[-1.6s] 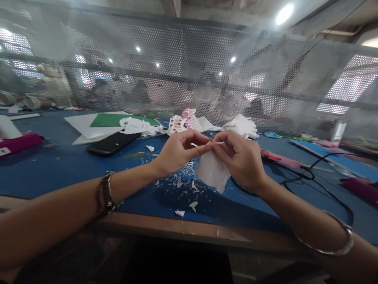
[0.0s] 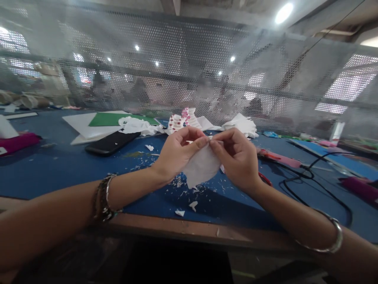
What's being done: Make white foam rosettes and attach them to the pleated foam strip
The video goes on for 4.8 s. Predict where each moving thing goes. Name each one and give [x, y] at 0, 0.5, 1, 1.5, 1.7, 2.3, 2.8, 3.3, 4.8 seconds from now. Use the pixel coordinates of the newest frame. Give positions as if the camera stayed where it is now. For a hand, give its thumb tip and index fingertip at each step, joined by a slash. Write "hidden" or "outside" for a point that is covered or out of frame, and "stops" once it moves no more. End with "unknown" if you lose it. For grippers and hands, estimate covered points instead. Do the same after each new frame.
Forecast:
thin white foam sheet piece: [202, 164] [208, 160] [208, 160] [202, 164] [203, 165] [204, 169] [207, 169] stops
left hand: [210, 139]/[205, 141] [211, 144]/[213, 141] [210, 142]/[212, 142] [209, 140]/[211, 136] [209, 143]/[210, 141] [209, 142]/[207, 142] [207, 141]/[205, 141] [210, 147]/[207, 145] [209, 148]/[206, 146]
right hand: [211, 143]/[213, 143] [213, 143]/[214, 144] [213, 142]/[217, 145] [212, 145]/[215, 146] [211, 144]/[215, 145] [208, 146]/[206, 144] [211, 146]/[204, 144] [211, 145]/[211, 148] [211, 146]/[211, 147]

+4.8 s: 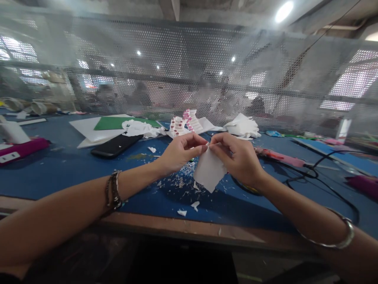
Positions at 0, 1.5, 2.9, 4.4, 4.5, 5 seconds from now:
thin white foam sheet piece: [210, 168] [204, 169] [201, 162] [212, 169] [212, 170] [207, 166]
left hand: [209, 149]/[207, 147] [210, 149]/[204, 147] [210, 145]/[213, 140] [212, 146]/[214, 144] [211, 145]/[212, 144] [207, 143]/[208, 143]

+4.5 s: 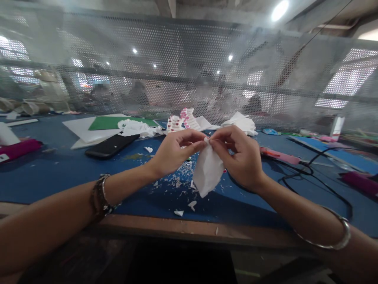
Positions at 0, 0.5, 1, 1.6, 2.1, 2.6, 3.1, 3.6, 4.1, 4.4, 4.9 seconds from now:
thin white foam sheet piece: [209, 169] [204, 165] [205, 165] [206, 167] [204, 167] [201, 163] [202, 164] [205, 157] [204, 154] [205, 155] [203, 159]
left hand: [208, 144]/[209, 143] [204, 142]/[205, 142] [204, 146]/[205, 146] [203, 148]/[207, 148] [207, 151]/[208, 147] [205, 145]/[211, 139] [206, 146]/[201, 148] [208, 147]/[211, 146] [204, 145]/[206, 146] stops
right hand: [212, 143]/[211, 142] [206, 151]/[204, 144] [210, 148]/[206, 146] [208, 147]/[210, 147] [207, 146]/[212, 147] [211, 145]/[214, 145] [210, 146]/[212, 146] [213, 146]/[212, 148] [209, 147]/[209, 148] [210, 143]/[214, 143] [207, 149]/[203, 145]

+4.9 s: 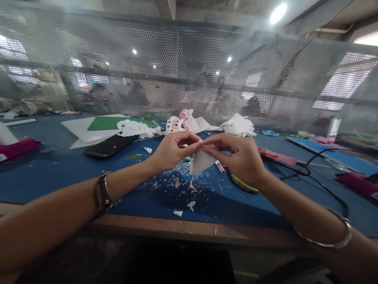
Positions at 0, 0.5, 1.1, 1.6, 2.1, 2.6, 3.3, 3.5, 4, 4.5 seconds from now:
left hand: [203, 146]/[203, 147] [205, 148]/[204, 150] [206, 153]/[205, 151] [203, 147]/[207, 149] [200, 145]/[210, 142] [203, 148]/[209, 146] [205, 148]/[204, 147] [205, 148]/[202, 148] [206, 149]/[202, 148] [204, 148]/[205, 147]
right hand: [206, 150]/[202, 146] [208, 149]/[204, 149] [205, 148]/[208, 151] [209, 147]/[209, 148] [207, 147]/[209, 147] [207, 149]/[207, 148] [211, 149]/[208, 150] [210, 152]/[207, 148] [210, 149]/[208, 149] [207, 147]/[210, 150]

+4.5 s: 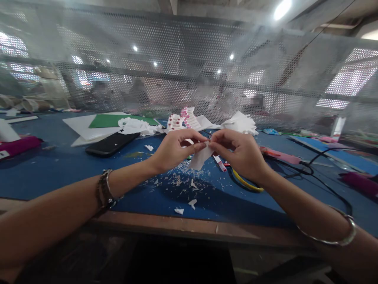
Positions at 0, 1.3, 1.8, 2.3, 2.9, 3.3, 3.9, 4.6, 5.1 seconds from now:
thin white foam sheet piece: [201, 157] [206, 154] [206, 149] [205, 151] [206, 153] [208, 155] [209, 156] [207, 154] [203, 154]

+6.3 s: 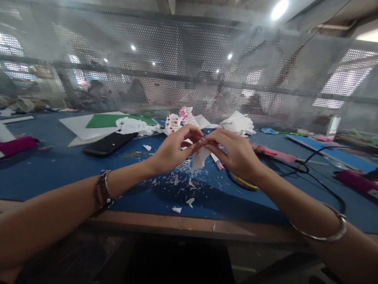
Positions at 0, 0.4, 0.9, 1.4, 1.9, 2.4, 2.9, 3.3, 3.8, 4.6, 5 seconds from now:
left hand: [203, 144]/[202, 140] [201, 147]/[202, 139] [204, 146]/[200, 132] [205, 151]/[206, 129] [200, 145]/[204, 123] [200, 145]/[206, 119] [203, 145]/[209, 143] [204, 146]/[205, 143] [205, 147]/[201, 146] stops
right hand: [207, 145]/[204, 148] [204, 145]/[205, 147] [204, 144]/[209, 146] [203, 145]/[212, 149] [205, 142]/[211, 146] [205, 142]/[208, 145] [208, 143]/[210, 148] [207, 145]/[209, 149] [207, 149]/[203, 147] [207, 147]/[202, 146] [209, 145]/[205, 147]

